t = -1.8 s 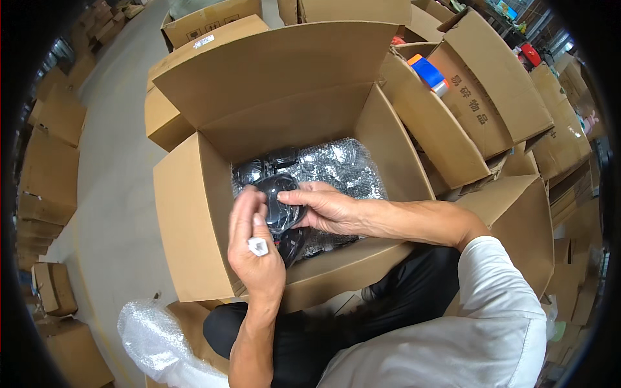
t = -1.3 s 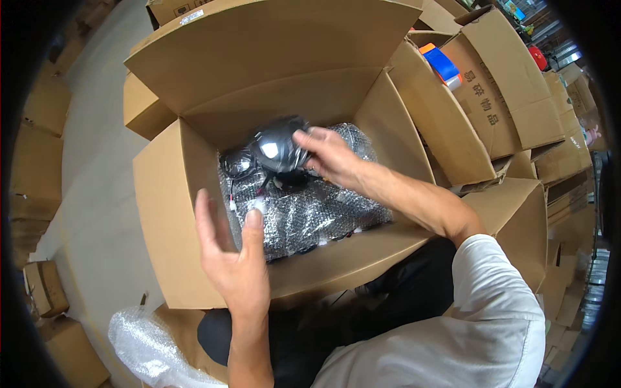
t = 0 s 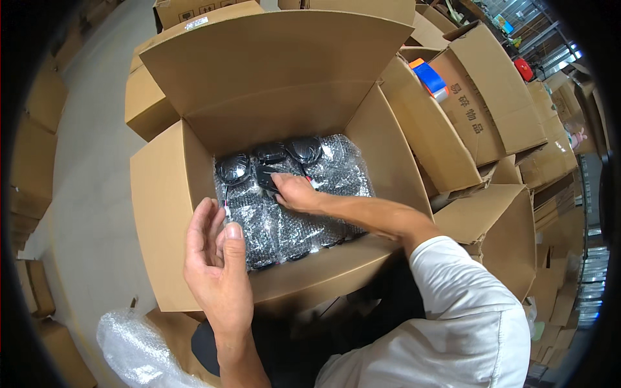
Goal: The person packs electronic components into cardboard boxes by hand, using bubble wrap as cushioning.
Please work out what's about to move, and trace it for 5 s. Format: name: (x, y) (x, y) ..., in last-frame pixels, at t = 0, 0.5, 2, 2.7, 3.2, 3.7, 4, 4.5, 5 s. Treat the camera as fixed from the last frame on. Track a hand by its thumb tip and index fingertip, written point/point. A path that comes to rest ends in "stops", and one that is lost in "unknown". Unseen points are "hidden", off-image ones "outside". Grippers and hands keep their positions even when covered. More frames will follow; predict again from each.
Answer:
black plastic-wrapped component: (270, 178) (343, 137) hidden (338, 141) stops
black plastic-wrapped component: hidden hidden (435, 229) (463, 233) (538, 267) (463, 331) (284, 180) (245, 209) (248, 207)
black plastic-wrapped component: hidden hidden (450, 216) (469, 231) (480, 214) (291, 192) (124, 188) (111, 202) (257, 183)
left hand: (233, 223)/(206, 202) (268, 212)/(240, 188) (377, 257)/(357, 242) (385, 257)/(375, 239) (484, 232)/(478, 214) (317, 213)/(321, 187) (97, 197)/(107, 179) (91, 212)/(100, 198) (195, 171)/(193, 176)
right hand: (278, 195)/(276, 180) (352, 135)/(348, 138) (434, 232)/(429, 231) (469, 231)/(465, 230) (526, 244)/(518, 223) (377, 294)/(433, 199) (282, 164)/(280, 143) (255, 205)/(264, 198) (265, 161)/(258, 167)

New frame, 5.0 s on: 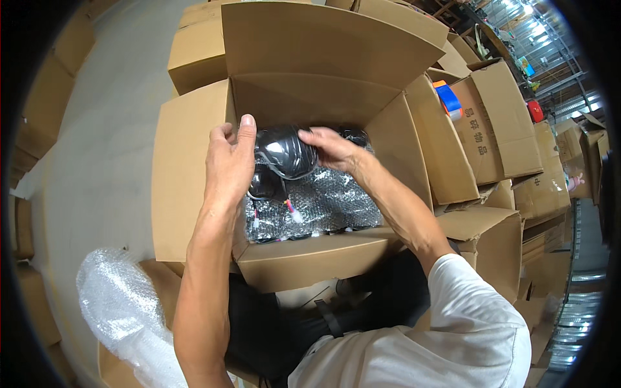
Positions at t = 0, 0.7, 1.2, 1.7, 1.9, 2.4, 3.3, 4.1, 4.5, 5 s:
black plastic-wrapped component: (286, 152) (301, 181) stops
black plastic-wrapped component: (454, 281) (454, 281) (454, 281) (446, 284) (425, 280) (416, 268) (488, 263) (326, 188) (260, 189) (265, 162)
black plastic-wrapped component: (407, 251) (407, 251) (407, 251) (407, 251) (407, 251) (407, 251) (520, 248) (408, 196) (344, 173) (335, 176)
left hand: (249, 117)/(235, 128) (286, 131)/(261, 120) (345, 250)/(340, 239) (367, 251)/(356, 235) (363, 253)/(353, 236) (362, 249)/(354, 229) (438, 232)/(441, 203) (345, 93)/(345, 140) (219, 112)/(225, 148) (203, 120)/(223, 140)
right hand: (300, 134)/(289, 139) (309, 179)/(321, 177) (505, 223)/(493, 225) (428, 290)/(427, 292) (411, 277)/(409, 279) (389, 271)/(396, 273) (510, 268)/(511, 265) (399, 218)/(405, 191) (345, 160)/(345, 164) (328, 159)/(328, 147)

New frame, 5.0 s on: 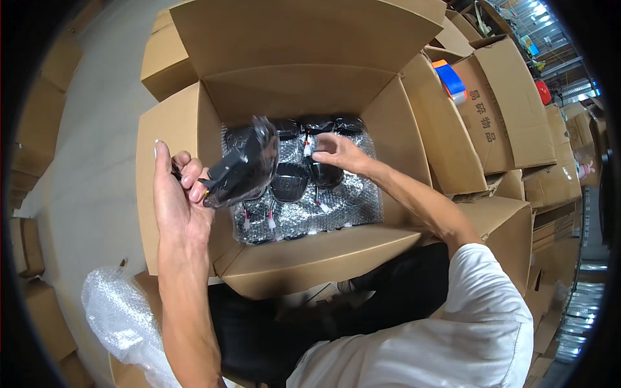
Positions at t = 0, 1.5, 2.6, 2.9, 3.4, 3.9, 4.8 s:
black plastic-wrapped component: (243, 167) (358, 162) stops
black plastic-wrapped component: (443, 274) (443, 274) (422, 266) (439, 265) (558, 263) (147, 175) (195, 162)
black plastic-wrapped component: hidden hidden (389, 279) (409, 277) (381, 242) (323, 173) (252, 231)
left hand: (159, 140)/(181, 159) (336, 221)/(327, 207) (344, 248)/(338, 234) (349, 247)/(341, 231) (515, 270)/(509, 224) (142, 183)/(139, 163) (169, 180)/(193, 153)
right hand: (315, 154)/(317, 138) (480, 175)/(472, 157) (397, 276)/(391, 278) (418, 270)/(410, 268) (526, 274)/(524, 245) (325, 177)/(332, 162) (267, 195)/(251, 159)

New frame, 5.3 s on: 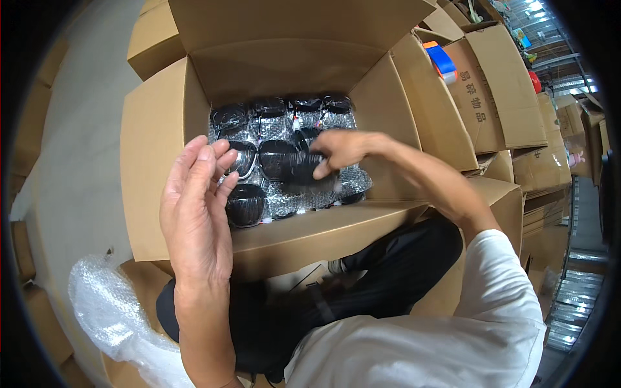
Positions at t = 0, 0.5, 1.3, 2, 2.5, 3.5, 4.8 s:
black plastic-wrapped component: (307, 169) (288, 201) (292, 194) stops
black plastic-wrapped component: (419, 280) (419, 280) (419, 280) (388, 283) (545, 185) (334, 192) (343, 230)
large worn cardboard box: (490, 218) (490, 218) (490, 218) (490, 218) (490, 218) (490, 218) (553, 281)
left hand: (208, 148)/(208, 140) (205, 153)/(206, 143) (330, 227)/(317, 211) (339, 222)/(330, 204) (394, 181)/(412, 102) (322, 213)/(317, 207) (520, 366)/(525, 359)
right hand: (320, 176)/(319, 165) (291, 191)/(297, 182) (465, 222)/(455, 235) (383, 282)/(382, 274) (536, 186)/(536, 172) (312, 179)/(313, 176) (442, 310)/(448, 289)

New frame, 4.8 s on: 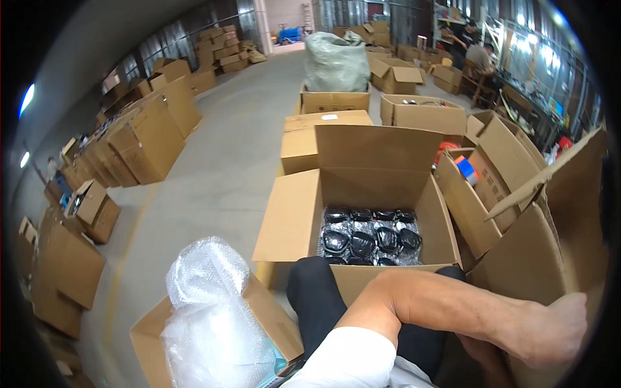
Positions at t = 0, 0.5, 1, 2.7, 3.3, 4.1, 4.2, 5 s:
large worn cardboard box: (543, 252) (459, 91) (108, 125) hidden hidden hidden hidden hidden
right hand: (464, 334)/(469, 318) (471, 271)/(479, 252) (147, 137)/(155, 117) unknown

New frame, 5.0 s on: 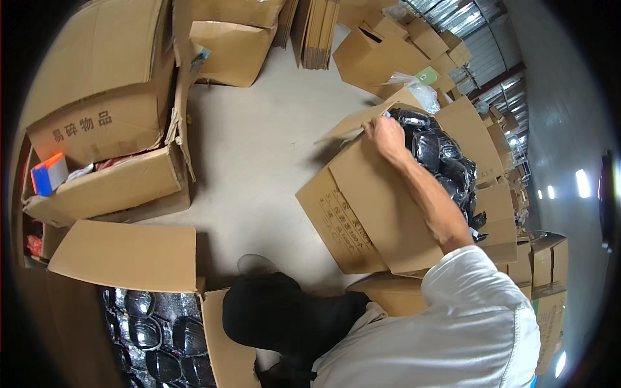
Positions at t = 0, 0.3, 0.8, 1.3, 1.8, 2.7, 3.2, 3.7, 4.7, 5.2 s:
large cardboard box full of black components: (403, 189) (377, 164) (382, 159) (382, 159) (390, 177) (381, 166) (381, 175) (391, 164) (382, 166) (419, 178)
left hand: outside outside outside/(211, 383) (465, 232)/(490, 179) (477, 264)/(477, 259) (418, 255)/(401, 231) (388, 221)/(356, 198) (355, 165)/(330, 150) (342, 259)/(349, 240) (353, 253)/(348, 238)
right hand: (364, 126)/(373, 129) (351, 76)/(353, 79) (216, 178)/(218, 157) (505, 230)/(505, 229) (429, 236)/(427, 231) (464, 200)/(473, 205) (450, 207)/(446, 206) (452, 219)/(449, 219) (433, 221)/(430, 224) (433, 214)/(442, 184)

